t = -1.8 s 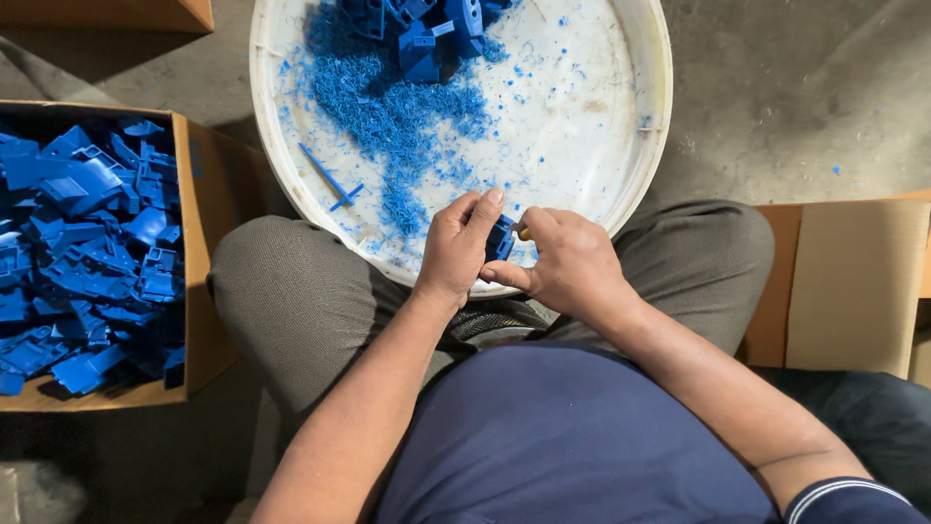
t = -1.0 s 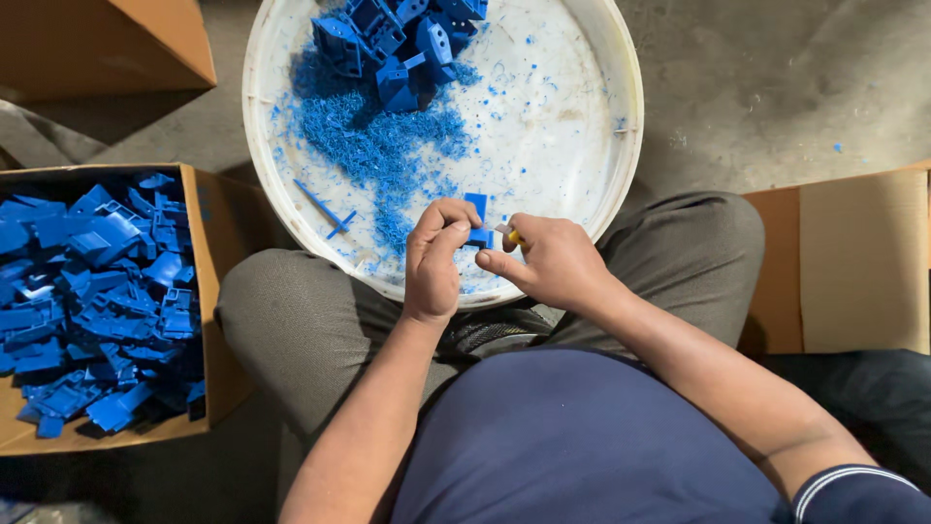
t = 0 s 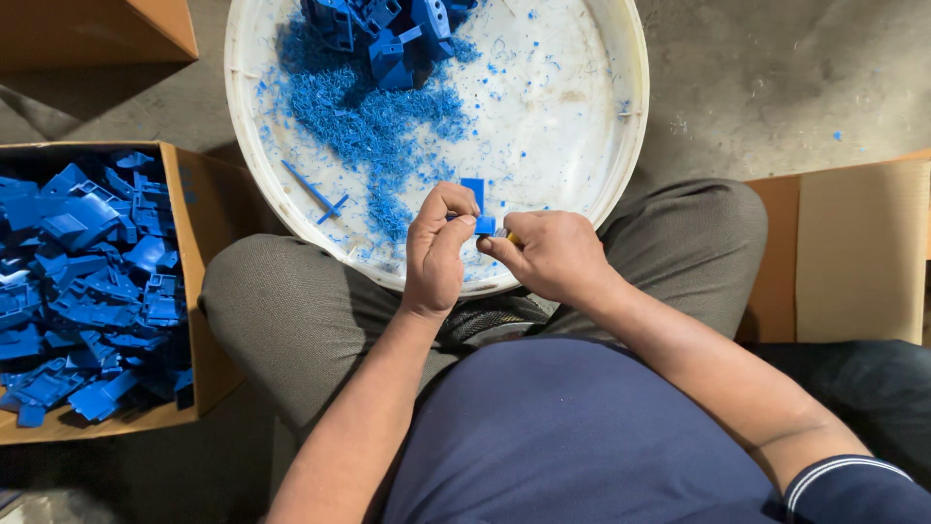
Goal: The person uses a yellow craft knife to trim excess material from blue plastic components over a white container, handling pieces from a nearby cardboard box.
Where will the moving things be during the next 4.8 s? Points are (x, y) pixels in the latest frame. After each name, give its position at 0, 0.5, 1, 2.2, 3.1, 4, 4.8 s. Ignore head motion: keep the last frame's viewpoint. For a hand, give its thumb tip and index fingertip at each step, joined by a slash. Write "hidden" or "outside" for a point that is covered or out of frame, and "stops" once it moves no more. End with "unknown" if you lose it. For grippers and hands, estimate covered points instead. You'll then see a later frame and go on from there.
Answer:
blue plastic component: (473, 208) (468, 230) (466, 243) (466, 245) (464, 235) stops
left hand: (467, 222)/(468, 221) (452, 191)/(462, 215) (459, 191)/(463, 221) (473, 198)/(472, 223) (456, 191)/(454, 219) (475, 194)/(462, 219) (472, 192)/(461, 219)
right hand: (480, 246)/(523, 247) (477, 260)/(499, 231) (497, 237)/(487, 231) (490, 249)/(487, 241) (508, 222)/(495, 211) (468, 287)/(499, 230) (467, 277)/(505, 248)

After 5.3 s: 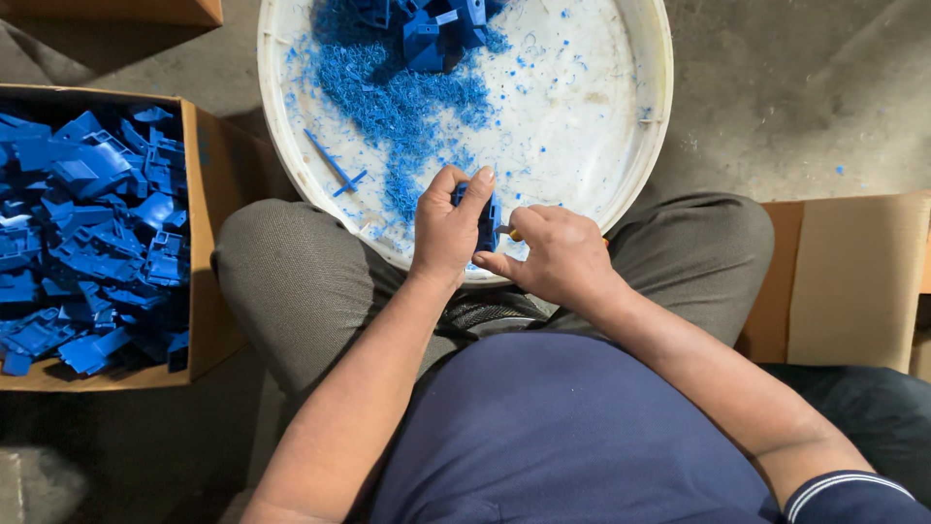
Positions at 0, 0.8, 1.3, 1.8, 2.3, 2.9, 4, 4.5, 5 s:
yellow craft knife: (516, 233) (516, 233) (515, 235) (517, 245) (519, 230) (517, 229) (516, 220) (523, 222) (536, 220)
left hand: (488, 173)/(477, 203) (484, 172)/(476, 203) (482, 171)/(473, 204) (465, 168)/(467, 194) (451, 167)/(462, 189) (449, 170)/(464, 193) (475, 178)/(471, 197) (488, 180)/(479, 196) (502, 193)/(490, 210)
right hand: (480, 260)/(516, 236) (479, 262)/(517, 237) (479, 259)/(519, 240) (482, 255)/(527, 249) (488, 231)/(515, 241) (489, 232)/(515, 244) (509, 229)/(518, 230) (517, 226)/(542, 212) (513, 235)/(533, 214)

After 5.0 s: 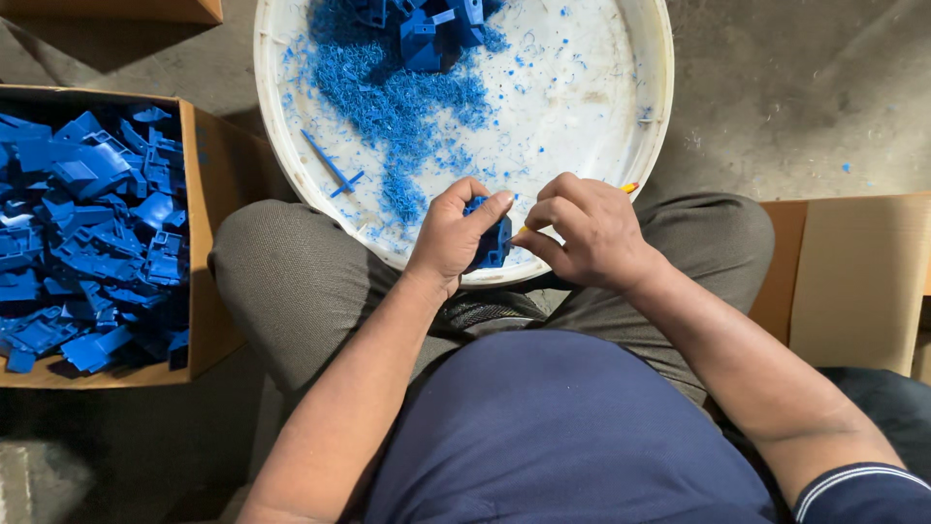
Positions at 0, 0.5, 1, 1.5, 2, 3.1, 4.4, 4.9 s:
blue plastic component: (490, 237) (487, 225) (488, 230) (491, 229) (487, 222) (481, 216) (482, 209) (486, 220)
yellow craft knife: (540, 224) (531, 225) (524, 225) (532, 234) (540, 243) (526, 226) (531, 221) (516, 232)
left hand: (506, 196)/(494, 212) (491, 184)/(479, 199) (494, 190)/(485, 201) (499, 189)/(487, 199) (480, 181)/(473, 192) (464, 166)/(462, 189) (472, 176)/(471, 182) (464, 161)/(471, 187)
right hand: (516, 239)/(537, 218) (514, 239)/(524, 243) (519, 229)/(542, 218) (515, 232)/(530, 230) (514, 266)/(515, 217) (494, 257)/(509, 213) (494, 243)/(521, 229) (486, 257)/(521, 235)

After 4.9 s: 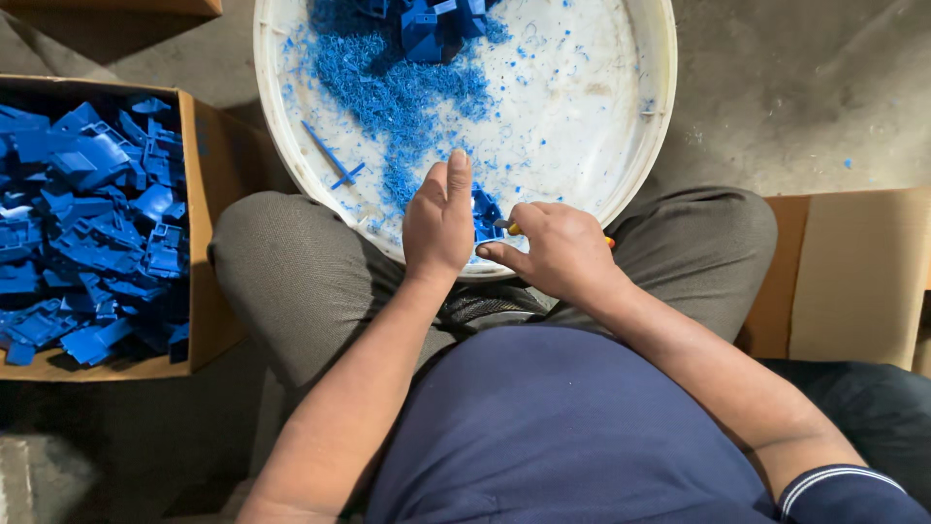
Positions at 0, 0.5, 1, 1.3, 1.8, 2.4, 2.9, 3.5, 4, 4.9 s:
blue plastic component: (483, 215) (485, 218) (479, 202) (490, 222) (489, 233) (489, 236) (489, 236) (486, 217) (483, 224) (489, 227)
yellow craft knife: (514, 227) (514, 239) (525, 210) (527, 206) (520, 218) (519, 221) (518, 244) (540, 201) (521, 208) (516, 222)
left hand: (460, 157)/(468, 183) (469, 159)/(468, 183) (485, 173)/(464, 166) (482, 184)/(478, 176) (489, 192)/(481, 189) (488, 191)/(476, 201) (485, 190)/(473, 202) (467, 174)/(484, 185) (469, 177)/(483, 198) (479, 178)/(487, 209)
right hand: (484, 252)/(518, 231) (484, 254)/(524, 250) (498, 222)/(509, 228) (504, 223)/(511, 218) (488, 277)/(518, 225) (484, 274)/(523, 230) (483, 267)/(528, 250) (511, 218)/(516, 213) (484, 245)/(516, 215) (486, 245)/(520, 230)

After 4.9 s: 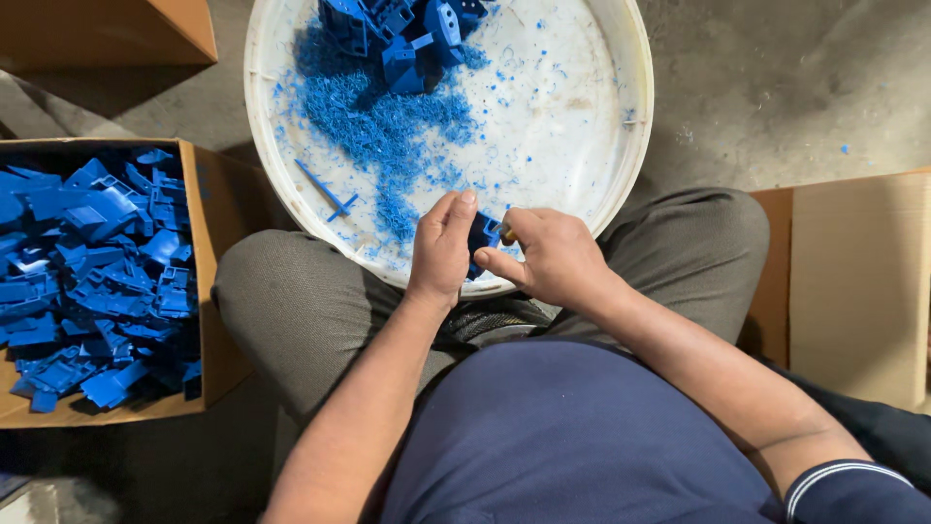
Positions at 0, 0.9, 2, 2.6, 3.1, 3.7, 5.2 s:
blue plastic component: (482, 240) (487, 232) (477, 211) (474, 212) (475, 239) stops
left hand: (468, 193)/(478, 222) (465, 196)/(467, 223) (472, 222)/(469, 210) (464, 209)/(465, 205) (475, 200)/(475, 219) stops
right hand: (479, 258)/(512, 241) (481, 255)/(515, 232) (479, 249)/(520, 247) (482, 257)/(509, 228) (475, 292)/(503, 230) stops

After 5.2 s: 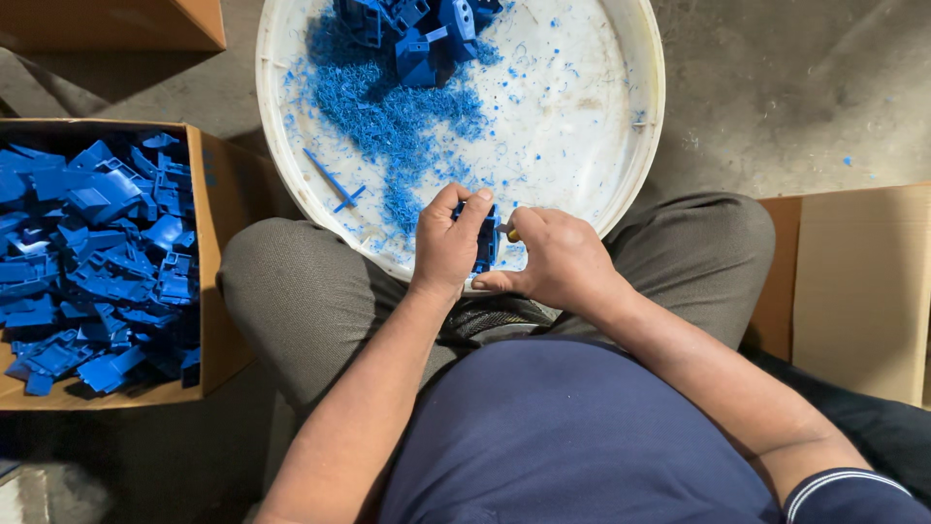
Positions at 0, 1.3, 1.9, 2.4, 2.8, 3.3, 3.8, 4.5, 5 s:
blue plastic component: (483, 239) (481, 233) (475, 218) (478, 210) (478, 207) (476, 224) stops
yellow craft knife: (514, 233) (511, 241) (518, 238) (517, 231) (517, 235) (515, 201) (518, 204) (514, 228) (511, 228)
left hand: (487, 194)/(482, 217) (481, 188)/(477, 213) (451, 182)/(456, 194) (449, 186)/(460, 192) (446, 186)/(458, 190) (458, 182)/(464, 200) (467, 188)/(467, 207) (456, 177)/(459, 202) (461, 179)/(462, 203)
right hand: (479, 286)/(519, 236) (478, 276)/(516, 244) (483, 259)/(522, 255) (486, 240)/(521, 242) (487, 237)/(518, 247) (515, 196)/(520, 201) (497, 211)/(507, 211) (481, 261)/(499, 223) (482, 261)/(503, 227)

